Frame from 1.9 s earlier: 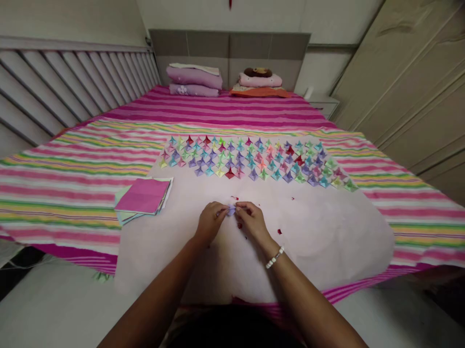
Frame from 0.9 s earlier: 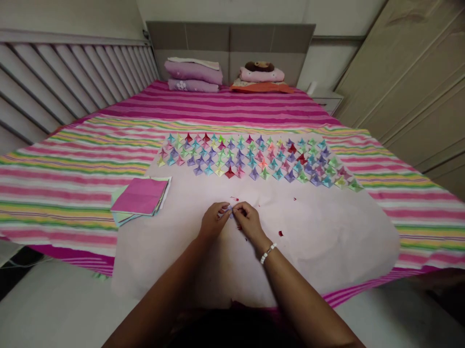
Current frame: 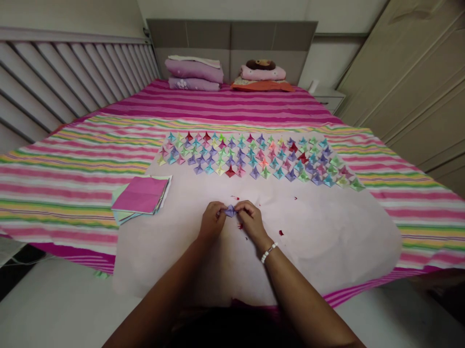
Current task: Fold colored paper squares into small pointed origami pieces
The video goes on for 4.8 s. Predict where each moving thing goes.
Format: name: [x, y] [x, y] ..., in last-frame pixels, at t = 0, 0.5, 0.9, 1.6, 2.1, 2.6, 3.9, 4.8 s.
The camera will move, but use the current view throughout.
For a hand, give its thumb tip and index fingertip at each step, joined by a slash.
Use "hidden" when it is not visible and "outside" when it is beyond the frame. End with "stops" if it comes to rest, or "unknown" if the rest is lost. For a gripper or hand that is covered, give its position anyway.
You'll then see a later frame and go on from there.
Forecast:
small lavender origami piece: [230, 211] [231, 210] [231, 210] [221, 200] [187, 170] stops
left hand: [222, 212]/[228, 209] [228, 213]/[231, 211] [229, 214]/[233, 210] [214, 205]/[218, 206] [183, 173]/[186, 175] [185, 172]/[187, 174] [162, 193]/[147, 187] [149, 187]/[151, 191]

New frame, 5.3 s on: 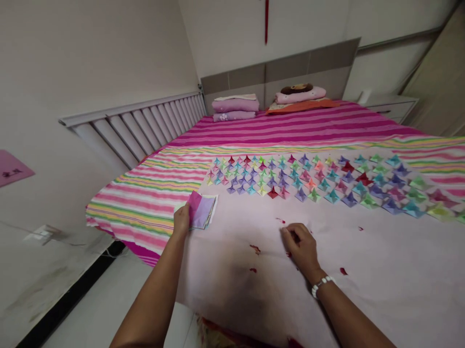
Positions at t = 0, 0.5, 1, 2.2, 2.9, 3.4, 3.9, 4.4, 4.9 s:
pink paper square: [194, 204] [192, 197] [272, 245] [307, 289] [284, 286] [306, 291] [304, 302] [292, 287] [300, 281]
left hand: [189, 203]/[193, 211] [192, 198]/[192, 195] [266, 261]/[275, 267] [305, 304]/[286, 257] [285, 293]/[281, 270] [285, 280]/[287, 271] [279, 276]/[278, 272] [273, 273]/[251, 233] [283, 285]/[283, 281]
right hand: [283, 229]/[285, 233] [282, 228]/[284, 233] [294, 238]/[287, 247] [314, 275]/[310, 275] [307, 294]/[306, 267] [328, 281]/[330, 285] [328, 287]/[320, 284] [325, 314]/[328, 314] [332, 314]/[345, 319]

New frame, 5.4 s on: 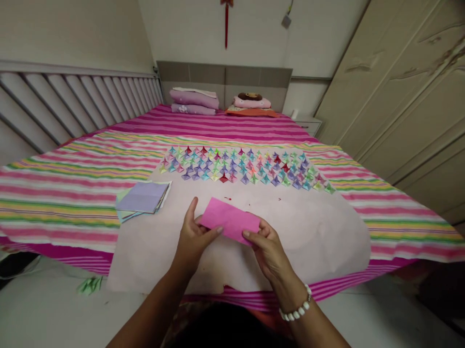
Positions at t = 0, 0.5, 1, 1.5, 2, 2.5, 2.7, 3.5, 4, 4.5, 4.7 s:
pink paper square: [230, 220] [217, 222] [215, 227] [217, 222] [226, 231] [236, 231] [238, 231] [241, 245] [233, 237] stops
left hand: [223, 225]/[202, 200] [221, 221]/[221, 211] [224, 228]/[226, 213] [227, 230]/[232, 228] [236, 242]/[240, 240] [231, 236]/[220, 228] [232, 236]/[227, 220] [234, 239]/[231, 230] [229, 234]/[230, 229] stops
right hand: [244, 231]/[247, 214] [246, 230]/[247, 211] [241, 242]/[227, 233] [235, 235]/[234, 236] [235, 236]/[236, 228] [236, 234]/[234, 228] [236, 235]/[235, 232] [238, 228]/[243, 232] [250, 222]/[243, 222] [239, 228]/[236, 225] [241, 228]/[237, 226]

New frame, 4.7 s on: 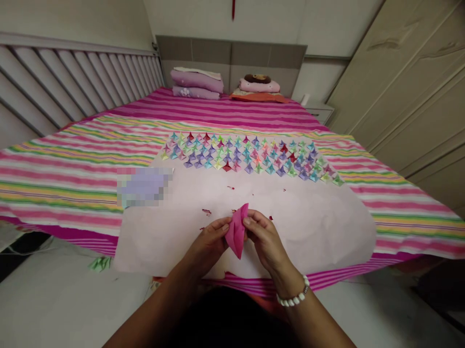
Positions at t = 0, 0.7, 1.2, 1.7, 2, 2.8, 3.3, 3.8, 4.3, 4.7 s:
pink paper square: [237, 230] [237, 232] [233, 235] [233, 232] [227, 216] [235, 219] [230, 224] [226, 228] [233, 216] [235, 216]
left hand: [231, 225]/[234, 221] [232, 220]/[237, 217] [230, 233]/[232, 213] [231, 227]/[236, 220] [219, 210]/[231, 209] [233, 225]/[232, 228] [234, 226]/[235, 227] [229, 219]/[228, 225] [237, 225]/[237, 223] [222, 210]/[224, 213]
right hand: [243, 218]/[239, 215] [237, 224]/[234, 217] [240, 229]/[228, 219] [240, 223]/[237, 219] [240, 225]/[242, 201] [238, 223]/[240, 208] [229, 233]/[232, 237] [230, 229]/[235, 235] [242, 217]/[243, 222] [231, 229]/[234, 230]

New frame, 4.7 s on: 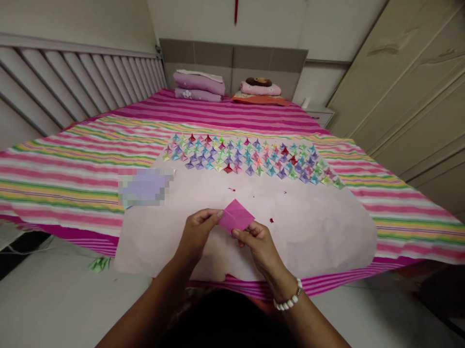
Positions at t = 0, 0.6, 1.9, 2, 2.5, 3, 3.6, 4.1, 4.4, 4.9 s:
pink paper square: [236, 217] [234, 219] [234, 217] [234, 218] [235, 220] [238, 224] [234, 217] [239, 227] stops
left hand: [224, 212]/[226, 215] [234, 234]/[231, 208] [235, 226]/[233, 218] [235, 226]/[234, 219] [232, 227]/[233, 215] [235, 226]/[237, 227] [238, 224]/[239, 223] [233, 224]/[231, 230] stops
right hand: [233, 231]/[236, 232] [231, 234]/[236, 237] [236, 225]/[236, 232] [236, 226]/[236, 229] [236, 227]/[240, 227] [237, 227]/[240, 223] [239, 220]/[242, 220] [242, 215]/[242, 224] [242, 217]/[242, 226] [236, 224]/[237, 226]

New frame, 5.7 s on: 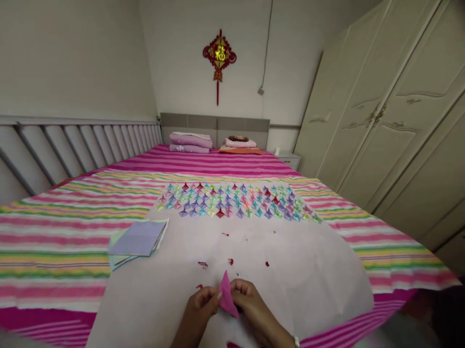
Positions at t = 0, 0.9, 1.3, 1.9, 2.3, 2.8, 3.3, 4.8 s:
pink paper square: [227, 296] [237, 298] [242, 301] [239, 298] [246, 295] [246, 296] [245, 296] [241, 279]
left hand: [224, 290]/[221, 303] [235, 293]/[230, 305] [242, 294]/[235, 306] [238, 290]/[231, 304] [246, 287]/[239, 301] [246, 287]/[239, 301] [244, 287]/[237, 302] [242, 277]/[244, 278]
right hand: [223, 290]/[228, 297] [234, 294]/[237, 299] [239, 298]/[242, 302] [236, 291]/[237, 296] [243, 287]/[241, 293] [245, 288]/[239, 291] [242, 288]/[239, 291] [245, 277]/[246, 280]

